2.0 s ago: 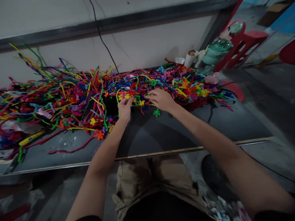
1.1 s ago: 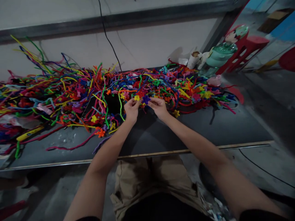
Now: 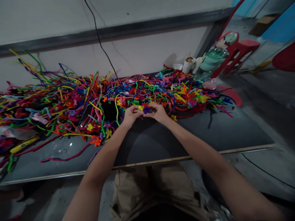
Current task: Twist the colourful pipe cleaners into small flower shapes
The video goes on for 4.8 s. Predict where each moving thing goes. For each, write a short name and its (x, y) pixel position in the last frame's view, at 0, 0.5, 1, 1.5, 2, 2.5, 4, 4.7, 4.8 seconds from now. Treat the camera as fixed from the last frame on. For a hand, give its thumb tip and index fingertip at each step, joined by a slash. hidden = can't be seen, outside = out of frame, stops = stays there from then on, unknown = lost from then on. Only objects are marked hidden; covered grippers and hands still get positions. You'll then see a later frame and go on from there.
small bunch of pipe cleaner flowers: (144, 109) (146, 110) (137, 104) (133, 103) (144, 106) (145, 109) (124, 102) (119, 105) (120, 104)
left hand: (145, 113)/(140, 110) (146, 114)/(144, 112) (138, 106)/(137, 108) (136, 103)/(135, 105) (145, 109)/(145, 112) (146, 112)/(144, 117) (127, 101)/(129, 104) stops
right hand: (142, 116)/(145, 110) (144, 113)/(145, 113) (142, 104)/(141, 104) (148, 113)/(146, 114) (144, 108)/(145, 107) (146, 111)/(145, 110) (152, 106)/(149, 97) (138, 83)/(140, 85) (138, 99)/(139, 95)

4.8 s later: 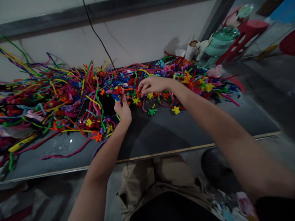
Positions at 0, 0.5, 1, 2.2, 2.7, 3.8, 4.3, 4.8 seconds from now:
small bunch of pipe cleaner flowers: (118, 97) (133, 96) (141, 99) (146, 100) (144, 100) (135, 94) (136, 94) (139, 94)
left hand: (123, 94)/(126, 95) (137, 97)/(137, 102) (142, 103)/(141, 108) (148, 105)/(145, 110) (145, 102)/(140, 109) (138, 97)/(139, 101) (139, 97)/(140, 102) (142, 99)/(143, 102)
right hand: (138, 90)/(139, 86) (152, 93)/(149, 90) (145, 103)/(144, 102) (148, 104)/(147, 105) (146, 106)/(147, 102) (158, 99)/(157, 102) (157, 67)/(158, 64) (185, 47)/(195, 46)

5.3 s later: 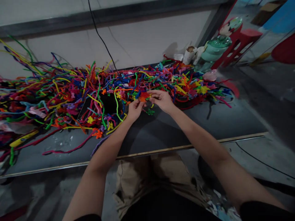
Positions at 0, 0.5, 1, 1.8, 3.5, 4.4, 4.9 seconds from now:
small bunch of pipe cleaner flowers: (143, 97) (146, 99) (144, 98) hidden hidden (145, 96) (150, 101)
left hand: (146, 100)/(145, 103) (146, 102)/(146, 107) (142, 102)/(141, 108) (144, 105)/(144, 106) (144, 108)/(145, 108) (146, 100)/(144, 104) (151, 104)/(146, 110)
right hand: (148, 98)/(147, 93) (146, 102)/(149, 95) (145, 103)/(146, 101) (136, 95)/(138, 100) unknown

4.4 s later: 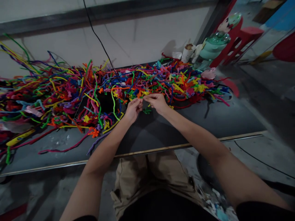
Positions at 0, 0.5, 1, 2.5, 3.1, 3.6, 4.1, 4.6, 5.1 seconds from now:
small bunch of pipe cleaner flowers: (142, 95) (146, 100) (144, 96) (142, 98) (140, 95) (140, 95) (140, 95) (140, 95) (143, 97)
left hand: (142, 98)/(140, 103) (147, 103)/(142, 109) (143, 101)/(142, 101) (146, 102)/(141, 108) (144, 98)/(143, 103) (143, 99)/(143, 103) (142, 99)/(140, 104) (143, 100)/(142, 104) (145, 102)/(144, 106)
right hand: (141, 98)/(143, 99) (146, 103)/(147, 106) (144, 99)/(144, 101) (142, 101)/(145, 102) (152, 175)/(152, 177) unknown

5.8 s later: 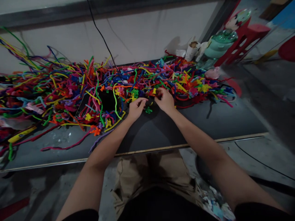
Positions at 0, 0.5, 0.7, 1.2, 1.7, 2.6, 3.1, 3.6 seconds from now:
wavy green pipe cleaner: (136, 76) (136, 76) (142, 68) (162, 43) (176, 10) hidden hidden hidden
long green pipe cleaner: (90, 63) (90, 63) (90, 63) (90, 63) (90, 63) (86, 57) (81, 53) hidden
left hand: (146, 100)/(148, 102) (148, 104)/(149, 109) (149, 105)/(150, 109) (148, 103)/(150, 108) (149, 103)/(150, 109) (91, 58)/(93, 58) (77, 51)/(75, 52) (94, 52)/(95, 56)
right hand: (156, 98)/(156, 91) (136, 85)/(130, 81) (137, 87)/(135, 88) (164, 46)/(161, 62) (159, 18)/(163, 16) (159, 94)/(159, 87) (156, 96)/(153, 90) (154, 100)/(150, 96)

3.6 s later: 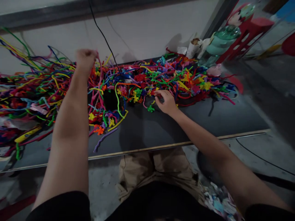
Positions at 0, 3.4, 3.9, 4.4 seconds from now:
right hand: (156, 98)/(152, 94) (162, 90)/(158, 89) (158, 93)/(155, 92) (158, 94)/(154, 93)

